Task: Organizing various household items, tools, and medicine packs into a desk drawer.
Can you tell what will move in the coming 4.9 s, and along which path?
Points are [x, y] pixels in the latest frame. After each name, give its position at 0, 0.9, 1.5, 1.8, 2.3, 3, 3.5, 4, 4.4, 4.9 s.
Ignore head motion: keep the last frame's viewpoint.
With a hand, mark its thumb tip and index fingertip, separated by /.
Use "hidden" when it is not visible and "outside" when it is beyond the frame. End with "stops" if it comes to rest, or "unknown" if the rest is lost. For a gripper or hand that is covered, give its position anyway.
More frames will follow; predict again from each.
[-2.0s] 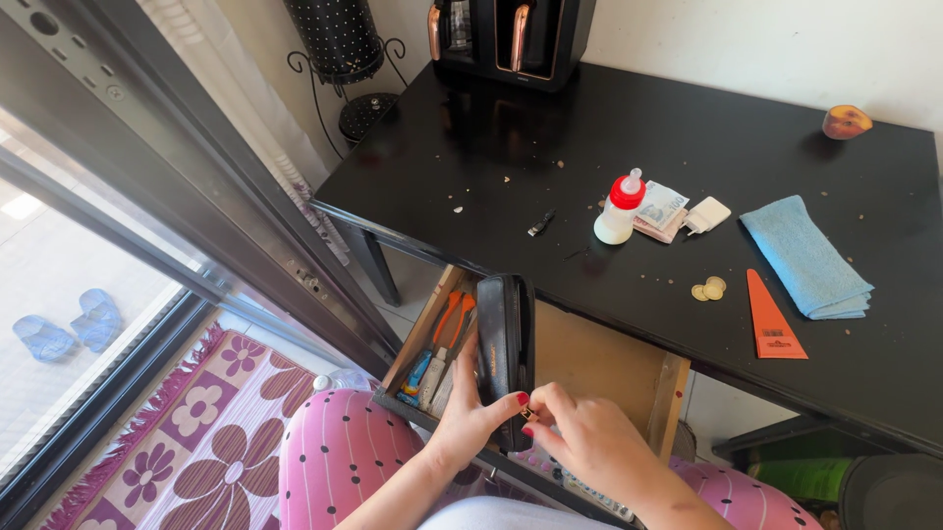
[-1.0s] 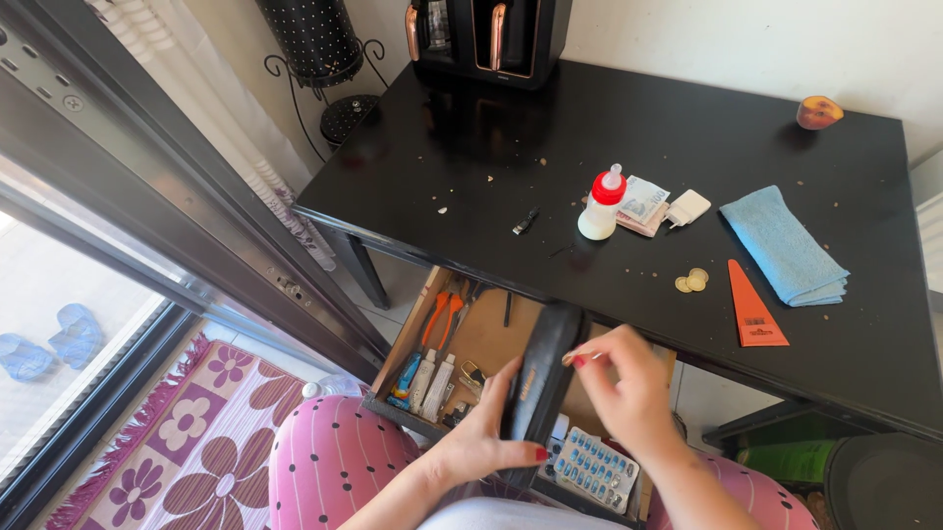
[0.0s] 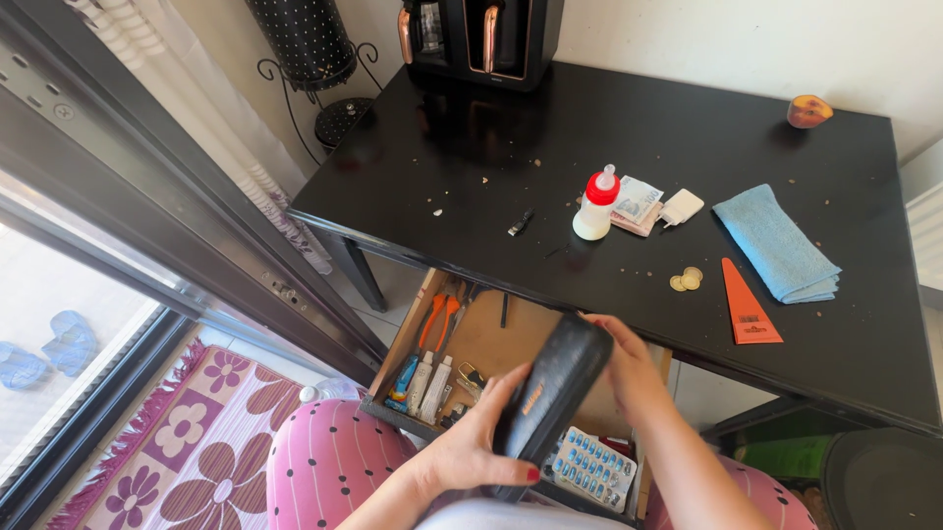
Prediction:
black patterned zip wallet: [554, 397] [546, 329] [444, 255] [391, 209] [386, 193] [408, 193] stops
small white pill bottle with magenta label: [546, 428] [546, 428] [546, 428] [546, 428] [546, 428] [546, 428] [546, 428] [557, 433] [561, 421] [578, 412]
left hand: [531, 478]/[529, 367] [494, 388]/[502, 368] [424, 304]/[422, 278] [391, 244]/[377, 233] [385, 228]/[370, 225] [509, 348]/[504, 315] [529, 422]/[535, 395] [534, 440]/[550, 417] [543, 442]/[546, 413] [540, 457]/[535, 437]
right hand: [595, 331]/[580, 327] [573, 350]/[563, 323] [531, 392]/[517, 377] [530, 400]/[516, 381] [533, 400]/[518, 384] [549, 394]/[540, 376] [597, 408]/[598, 407] [570, 442]/[571, 430] [572, 439]/[574, 419] [589, 420]/[587, 402]

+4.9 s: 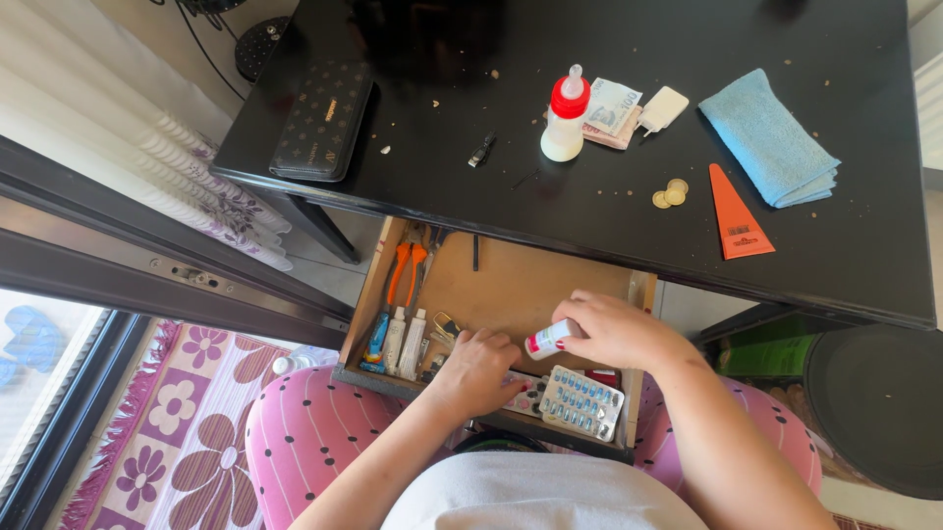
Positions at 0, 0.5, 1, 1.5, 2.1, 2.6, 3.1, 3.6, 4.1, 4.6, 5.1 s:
small white pill bottle with magenta label: [551, 340] [539, 340] [526, 340] [532, 334] [530, 333] [520, 344] [511, 357] [541, 328] stops
blister pack of pink tablets: [523, 393] [523, 393] [509, 389] [524, 392] [509, 373] [469, 320] [468, 320] [504, 359] [507, 366] [524, 393] [515, 386]
dark green blister pack: hidden hidden hidden hidden [521, 363] [477, 308] [478, 308] [518, 353] [522, 363] hidden hidden
left hand: [519, 387]/[512, 368] [510, 386]/[512, 377] [498, 380]/[501, 374] [513, 386]/[512, 368] [504, 371]/[503, 362] [467, 320]/[473, 307] [462, 314]/[465, 305] [499, 356]/[498, 328] [508, 370]/[507, 344] [514, 397]/[523, 366] [490, 366]/[504, 350]
right hand: [565, 345]/[563, 327] [553, 346]/[559, 329] [542, 354]/[544, 336] [546, 343]/[549, 326] [545, 344]/[546, 328] [539, 353]/[537, 340] [528, 369]/[526, 348] [555, 342]/[556, 325] stops

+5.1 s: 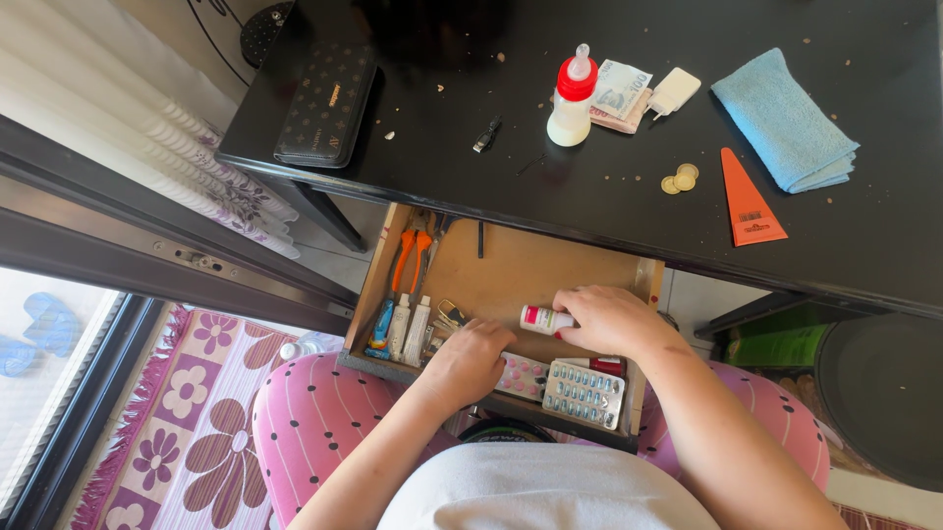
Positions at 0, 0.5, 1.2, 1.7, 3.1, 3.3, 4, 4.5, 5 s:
blister pack of blue capsules: [582, 393] [582, 393] [581, 392] [581, 387] [549, 334] [548, 330] [540, 323] [547, 300] [557, 287]
blister pack of pink tablets: [520, 377] [519, 375] [522, 371] [520, 363] [476, 389] [474, 389] [451, 373] [452, 380] [509, 402]
dark green blister pack: hidden hidden hidden hidden [517, 374] [519, 374] [502, 355] [512, 363] [577, 389]
left hand: [495, 357]/[509, 341] [506, 365]/[508, 351] [510, 361]/[511, 350] [504, 357]/[506, 350] [496, 354]/[490, 347] [497, 356]/[492, 346] [473, 334]/[477, 334] [480, 338]/[488, 332] [549, 372]/[562, 361]
right hand: [566, 334]/[564, 314] [561, 340]/[564, 317] [578, 374]/[581, 363] [572, 370]/[578, 359] [553, 314]/[543, 300] [553, 310]/[547, 298] [559, 307]/[550, 291] [569, 288]/[571, 279] [582, 272]/[587, 266]

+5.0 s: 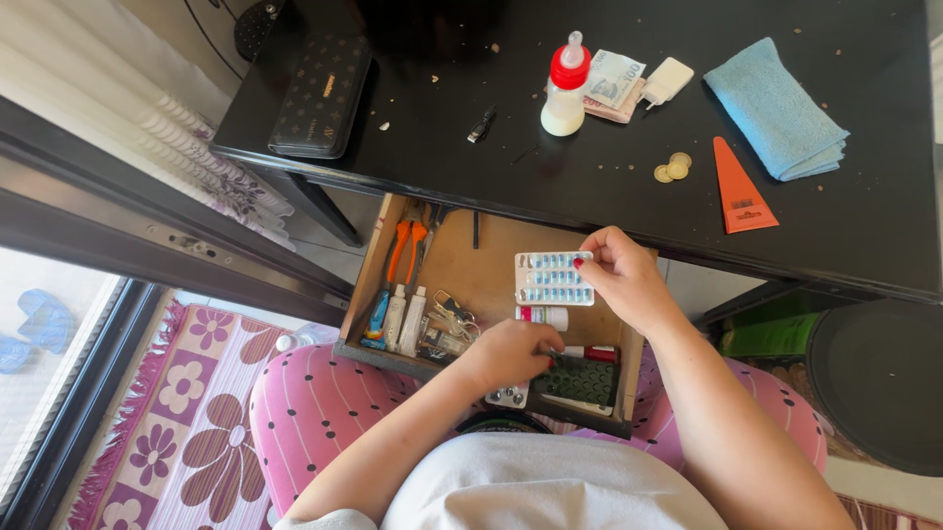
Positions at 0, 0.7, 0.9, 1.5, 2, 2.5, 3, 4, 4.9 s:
blister pack of pink tablets: [507, 393] [507, 406] [492, 394] [448, 383] [465, 392] [445, 382] [433, 378] [521, 374] [521, 374]
dark green blister pack: [575, 380] [584, 391] [569, 374] [508, 357] [521, 364] [521, 355] stops
blister pack of yellow tablets: [581, 397] [591, 375] [568, 388] [505, 341] [513, 344] [490, 360] [483, 354] hidden hidden
left hand: [547, 363]/[560, 352] [552, 378]/[556, 363] [542, 360]/[544, 343] [483, 344]/[487, 338] [501, 355]/[497, 333] [472, 342]/[489, 325] [461, 333]/[474, 320] [495, 352]/[506, 331] [555, 377]/[554, 355]

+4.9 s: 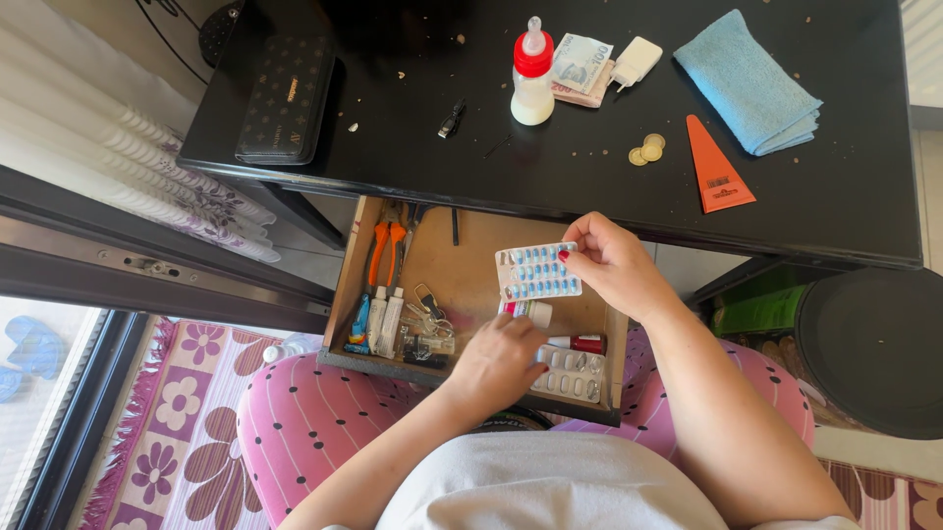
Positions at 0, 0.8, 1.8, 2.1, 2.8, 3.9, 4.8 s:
blister pack of blue capsules: [538, 271] [543, 267] [540, 269] [542, 268] [544, 269] [543, 269] [529, 307]
silver blister pack of white tablets: [569, 374] [532, 336] [577, 372] [580, 371] [564, 359] [569, 371] [577, 374]
left hand: [542, 368]/[539, 346] [504, 330]/[518, 311] [554, 369]/[562, 354] [556, 368]/[571, 347] [544, 344]/[552, 331] [538, 363]/[548, 338] [480, 306]/[489, 298]
right hand: [564, 258]/[568, 249] [568, 255]/[574, 245] [567, 257]/[571, 246] [568, 256]/[572, 245] [570, 257]/[574, 245] [569, 257]/[573, 246] [553, 286]/[552, 281]

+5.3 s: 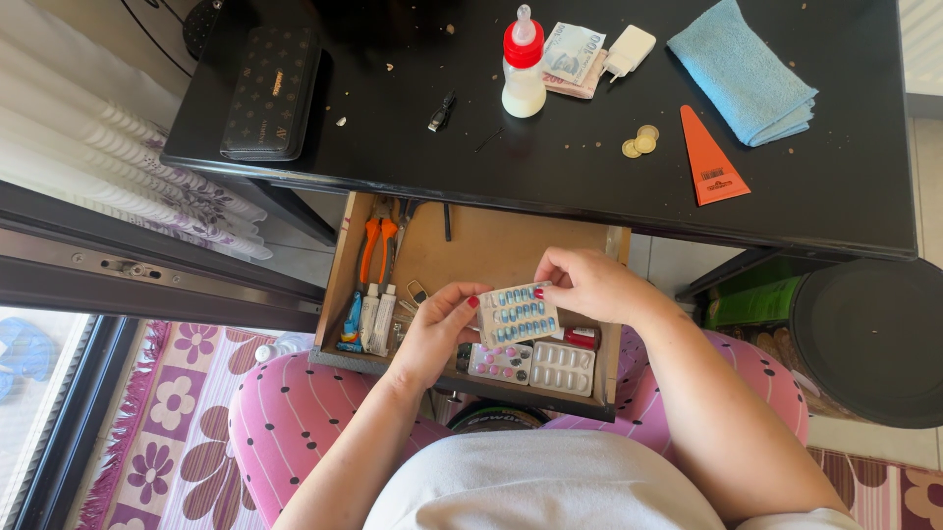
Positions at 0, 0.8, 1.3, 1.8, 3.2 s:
blister pack of blue capsules: [519, 314] [547, 357] [563, 369] [564, 369] [573, 373]
left hand: [475, 302]/[490, 293] [519, 345]/[524, 323] [541, 358]/[541, 339] [538, 363]/[546, 333] [511, 347]/[508, 308]
right hand: [542, 292]/[544, 284] [550, 276]/[558, 266] [547, 277]/[555, 267] [549, 278]/[554, 268] [534, 319]/[533, 303]

